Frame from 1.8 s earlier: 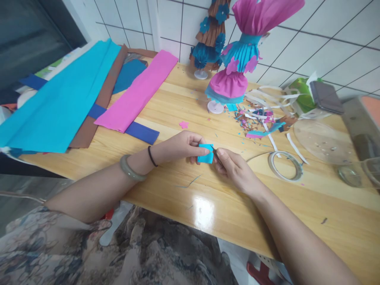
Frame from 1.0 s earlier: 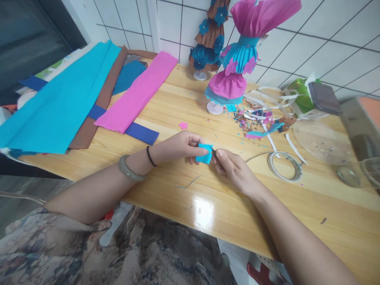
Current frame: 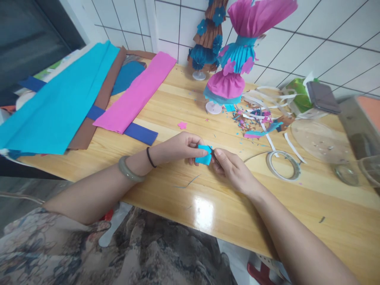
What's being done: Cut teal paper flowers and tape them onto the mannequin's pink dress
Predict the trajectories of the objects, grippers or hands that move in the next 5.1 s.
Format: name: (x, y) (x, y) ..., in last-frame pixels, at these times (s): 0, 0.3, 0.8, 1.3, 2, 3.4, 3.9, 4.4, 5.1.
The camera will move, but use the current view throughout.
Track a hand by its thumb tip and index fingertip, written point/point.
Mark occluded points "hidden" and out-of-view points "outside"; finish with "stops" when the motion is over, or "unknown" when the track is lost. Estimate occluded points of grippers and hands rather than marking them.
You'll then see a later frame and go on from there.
left hand: (208, 155)/(203, 156) (208, 154)/(202, 156) (207, 153)/(202, 156) (209, 150)/(203, 156) (209, 153)/(202, 157) (209, 148)/(201, 155) (207, 149)/(204, 148) stops

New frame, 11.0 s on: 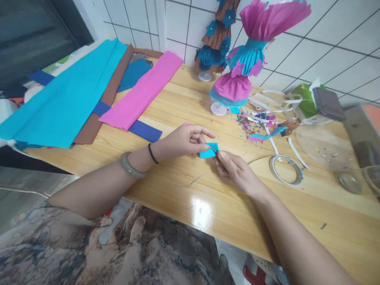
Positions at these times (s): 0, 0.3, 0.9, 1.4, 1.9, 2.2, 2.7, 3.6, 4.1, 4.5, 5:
small teal paper piece: (210, 150) (210, 152) (208, 152) (209, 154) (209, 155) (209, 155) (208, 155) (210, 156) (211, 158) stops
left hand: (210, 149)/(214, 139) (211, 150)/(215, 140) (212, 152)/(216, 139) (213, 154)/(217, 142) (212, 156)/(218, 143) (212, 155)/(218, 143) (211, 153)/(217, 140) (212, 155)/(217, 141) (211, 157)/(217, 143) stops

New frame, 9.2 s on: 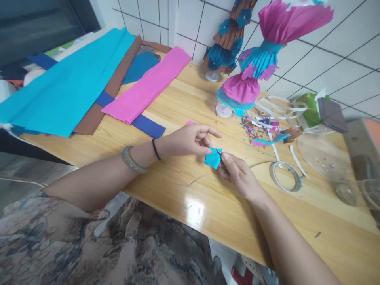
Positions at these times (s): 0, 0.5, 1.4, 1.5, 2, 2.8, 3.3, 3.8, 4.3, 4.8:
left hand: (213, 154)/(220, 139) (215, 156)/(222, 139) (217, 159)/(222, 143) (217, 159)/(222, 143) (218, 160)/(224, 141) (217, 161)/(223, 143) (216, 160)/(222, 143) (215, 158)/(221, 141) stops

